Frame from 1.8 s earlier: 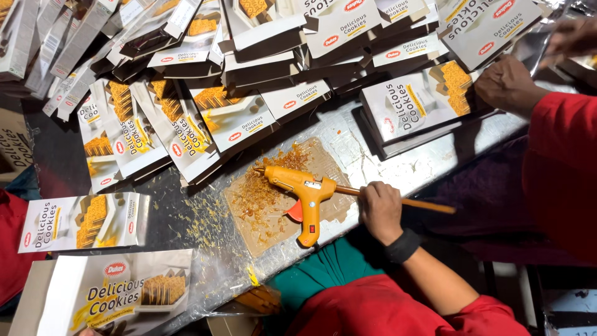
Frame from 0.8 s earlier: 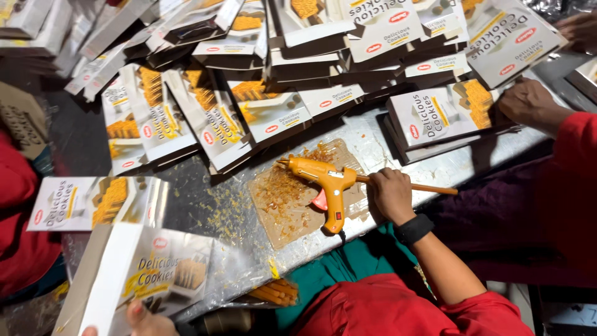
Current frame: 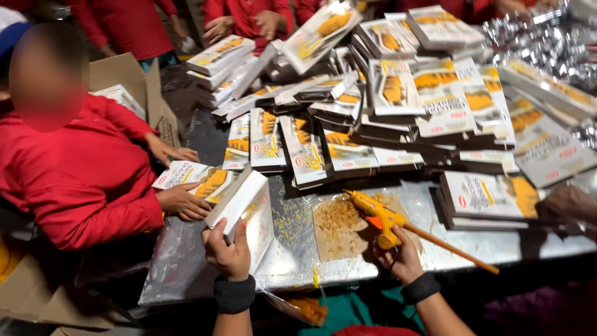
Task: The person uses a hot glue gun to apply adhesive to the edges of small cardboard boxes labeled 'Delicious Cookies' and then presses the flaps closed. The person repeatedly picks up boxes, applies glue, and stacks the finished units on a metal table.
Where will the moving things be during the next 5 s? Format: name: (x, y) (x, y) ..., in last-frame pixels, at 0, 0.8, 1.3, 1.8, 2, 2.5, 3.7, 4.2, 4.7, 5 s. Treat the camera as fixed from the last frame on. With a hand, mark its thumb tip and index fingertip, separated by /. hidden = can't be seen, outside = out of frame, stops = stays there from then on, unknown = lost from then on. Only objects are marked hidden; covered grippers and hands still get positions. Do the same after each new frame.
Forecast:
orange hot glue gun: (382, 217) (367, 234) (330, 249) (368, 236) (394, 196) (366, 214) stops
Delicious Cookies box: (244, 217) (251, 234) (244, 237) (258, 235) (273, 242) (278, 243) (297, 225) (193, 217) (183, 231) (183, 231)
Delicious Cookies box: (395, 89) (395, 89) (395, 89) (395, 89) (395, 89) (395, 89) (395, 89) (374, 35) (309, 72) (305, 183)
left hand: (245, 223)/(223, 223) (279, 221)/(253, 220) (283, 224)/(257, 229) (290, 227)/(263, 228) (295, 232)/(268, 231) (303, 230)/(276, 226) (302, 234)/(288, 221) (286, 226)/(254, 197) (320, 139)/(304, 108) (293, 204)/(269, 182)
right hand: (393, 228)/(378, 232) (380, 264)/(355, 235) (357, 278)/(333, 251) (386, 268)/(357, 237) (406, 213)/(379, 207) (341, 226)/(334, 210) (287, 275)/(275, 226) (384, 59)/(384, 56) (327, 29)/(328, 37) (347, 168)/(349, 140)

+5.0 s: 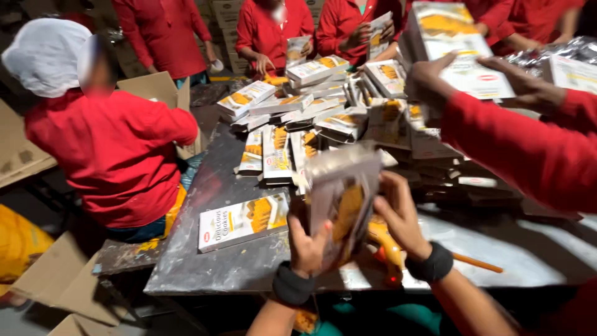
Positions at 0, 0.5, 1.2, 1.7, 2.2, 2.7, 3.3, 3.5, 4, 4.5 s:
orange hot glue gun: (387, 241) (387, 241) (391, 254) (398, 249) (422, 247) (381, 277) (405, 263) (412, 236) (391, 235) (391, 235)
Delicious Cookies box: (342, 205) (364, 260) (350, 257) (345, 239) (334, 233) (334, 227) (332, 231) stops
left hand: (328, 223)/(310, 202) (346, 281)/(338, 261) (348, 280)/(329, 264) (342, 261)/(326, 246) (334, 250)/(313, 245) (334, 251)/(317, 246) (334, 250)/(315, 246) (333, 252)/(315, 246) (337, 251)/(318, 245) (339, 256)/(308, 243)
right hand: (379, 197)/(382, 175) (385, 268)/(382, 250) (395, 249)/(392, 243) (411, 253)/(390, 251) (410, 281)/(400, 258) (400, 316)/(364, 292) (417, 290)/(394, 263) (422, 254)/(399, 248) (365, 251)/(366, 232) (348, 244)/(368, 224)

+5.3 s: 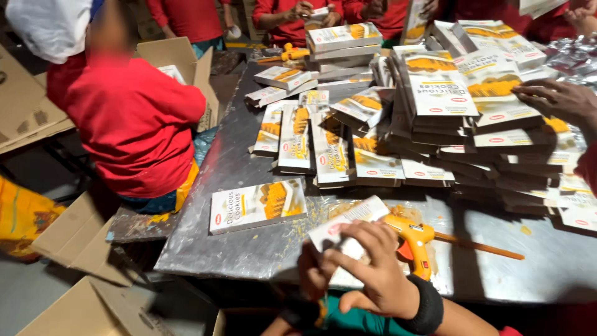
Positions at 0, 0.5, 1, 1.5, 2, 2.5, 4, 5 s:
Delicious Cookies box: (347, 229) (227, 194) (243, 174) stops
Delicious Cookies box: (437, 84) (437, 84) (441, 68) (408, 185) (392, 246) (402, 276) outside hidden
Delicious Cookies box: hidden hidden hidden (428, 80) (428, 80) (428, 80) (428, 80) (369, 168)
left hand: (334, 250)/(321, 231) (239, 203)/(243, 186) (307, 198)/(293, 179) (378, 205)/(357, 172) (356, 263)/(344, 235) (352, 289)/(343, 268) (351, 276)/(343, 252) (356, 204)/(324, 174)
right hand: (338, 305)/(335, 250) (405, 205)/(414, 189) (445, 103)/(446, 100) (419, 145)/(428, 141) (400, 248)/(412, 220) (381, 281)/(406, 247) outside (399, 138)/(399, 135)

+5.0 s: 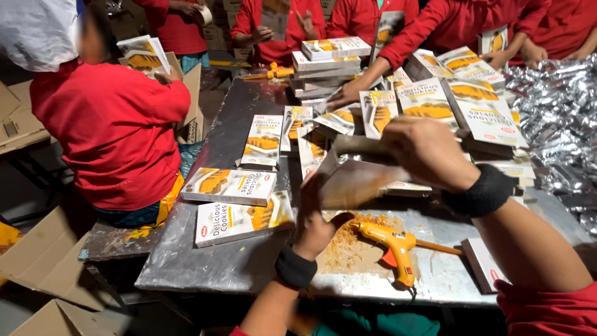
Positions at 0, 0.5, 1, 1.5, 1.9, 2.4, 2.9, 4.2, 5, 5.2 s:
orange hot glue gun: (394, 244) (394, 244) (394, 244) (394, 244) (396, 243) (395, 251) (397, 233) (395, 272) (404, 244) (404, 244)
Delicious Cookies box: (362, 175) (361, 237) (376, 234) (374, 241) (373, 225) (368, 230) (342, 222) (345, 219) (359, 225) (366, 223)
left hand: (347, 210)/(318, 181) (335, 261)/(319, 234) (354, 249)/(344, 240) (358, 261)/(344, 241) (350, 247)/(335, 234) (342, 249)/(322, 235) (327, 242)/(305, 235) (338, 245)/(317, 238) (341, 245)/(321, 234) (342, 249)/(321, 235)
right hand: (389, 148)/(390, 145) (409, 243)/(405, 221) (403, 255)/(396, 233) (396, 234)/(383, 231) (389, 268)/(398, 262) (400, 260)/(383, 253) (395, 261)/(381, 250) (412, 280)/(386, 275) (373, 250)/(375, 231) (350, 244)/(348, 227)

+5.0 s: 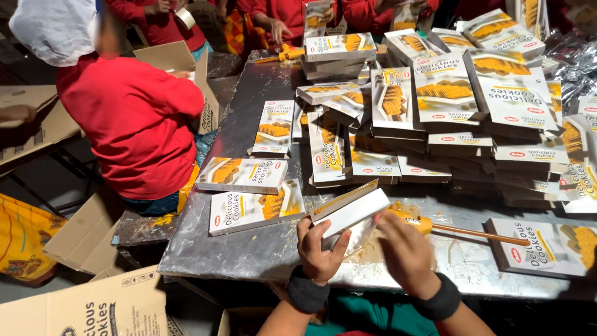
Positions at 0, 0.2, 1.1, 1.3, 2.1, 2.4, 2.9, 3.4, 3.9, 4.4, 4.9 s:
Delicious Cookies box: (350, 215) (356, 213) (288, 257) (311, 256) (237, 210) (235, 201) stops
Delicious Cookies box: (327, 149) (327, 149) (327, 149) (327, 149) (327, 149) (327, 149) (330, 146) (331, 233) (387, 222) (378, 240) (384, 241)
left hand: (348, 232)/(327, 222) (349, 237)/(326, 223) (351, 245)/(321, 233) (357, 250)/(340, 229) (276, 232)/(262, 208) (301, 212)/(295, 189) (316, 173)/(318, 172) (328, 182)/(330, 176) (311, 187)/(318, 162) (354, 262)/(344, 241) (361, 260)/(351, 243)
right hand: (381, 236)/(383, 217) (358, 231)/(354, 214) (340, 261)/(356, 221) (331, 303)/(337, 254) (358, 278)/(359, 265) (364, 284)/(365, 272) (375, 280)/(378, 272) (371, 195)/(355, 184) (397, 232)/(404, 204) (392, 261)/(403, 243) (409, 247)/(407, 227)

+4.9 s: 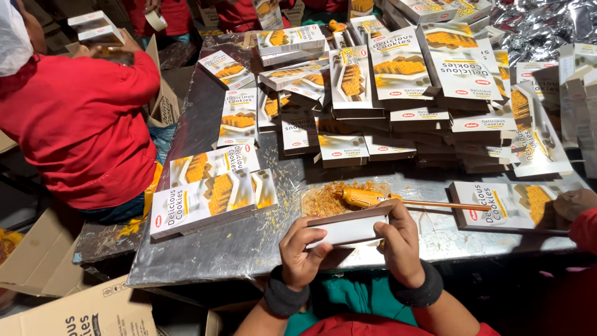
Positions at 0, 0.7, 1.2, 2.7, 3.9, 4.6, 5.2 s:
orange hot glue gun: (371, 199) (371, 199) (381, 205) (390, 230) (338, 220) stops
Delicious Cookies box: (348, 229) (347, 223) (333, 214) (311, 204) (316, 201) (317, 206) (266, 191)
left hand: (333, 247)/(322, 231) (338, 242)/(322, 227) (311, 232)/(297, 221) (320, 223)/(301, 220) (320, 221)/(298, 212) (319, 221)/(296, 213) (243, 223)/(238, 208)
right hand: (379, 226)/(375, 207) (384, 211)/(369, 204) (377, 231)/(378, 227) (397, 266)/(378, 241) (328, 215)/(321, 202) (322, 221)/(337, 186) (355, 215)/(359, 197)

